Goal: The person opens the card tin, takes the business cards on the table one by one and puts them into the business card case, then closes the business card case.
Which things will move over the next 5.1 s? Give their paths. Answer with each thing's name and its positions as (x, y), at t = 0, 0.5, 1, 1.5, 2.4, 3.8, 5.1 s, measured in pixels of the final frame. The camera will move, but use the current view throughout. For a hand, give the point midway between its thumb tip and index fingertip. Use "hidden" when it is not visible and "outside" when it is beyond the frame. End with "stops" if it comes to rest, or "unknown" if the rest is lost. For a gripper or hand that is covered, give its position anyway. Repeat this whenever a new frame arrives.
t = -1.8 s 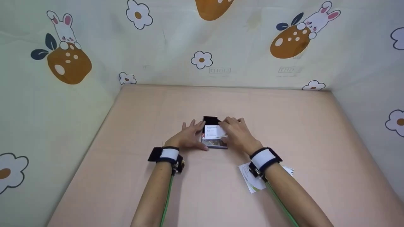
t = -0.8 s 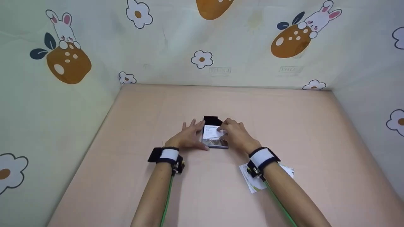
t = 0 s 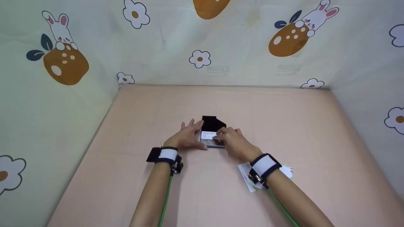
white business card with green stripe: (250, 177) (250, 177) (250, 177) (250, 177) (251, 176) (250, 174) (241, 176)
right hand: (216, 142) (216, 143) (216, 143) (224, 144) (245, 170) (253, 182) (247, 178)

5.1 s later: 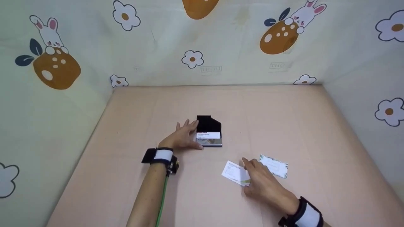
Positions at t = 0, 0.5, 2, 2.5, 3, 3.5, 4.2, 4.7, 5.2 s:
white business card with green stripe: (237, 173) (235, 172) (219, 142) (213, 135) (211, 133) stops
right hand: (243, 175) (241, 171) (225, 142) (218, 135) (212, 132) (212, 130) (212, 132) (211, 136) (211, 137)

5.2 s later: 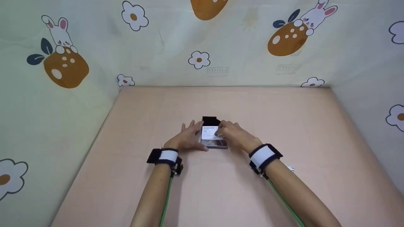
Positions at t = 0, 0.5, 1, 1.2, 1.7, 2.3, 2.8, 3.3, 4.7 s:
right hand: (216, 139) (218, 140) (216, 140) (217, 140) (217, 142) (215, 147) (217, 147) (239, 150) (278, 171)

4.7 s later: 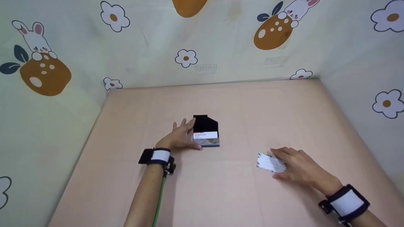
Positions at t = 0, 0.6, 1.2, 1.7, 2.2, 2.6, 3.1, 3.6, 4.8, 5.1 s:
business card with leafy border: (271, 163) (271, 165) (266, 164) (258, 160) (248, 148) (237, 144) (228, 137) (220, 136) (205, 132) (205, 132)
right hand: (271, 165) (274, 165) (270, 164) (263, 159) (252, 148) (241, 143) (233, 137) (223, 135) (206, 130) (206, 130)

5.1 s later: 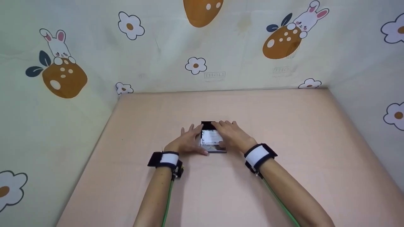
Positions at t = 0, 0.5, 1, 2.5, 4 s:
right hand: (213, 136) (213, 141) (215, 144) (218, 148) (223, 142)

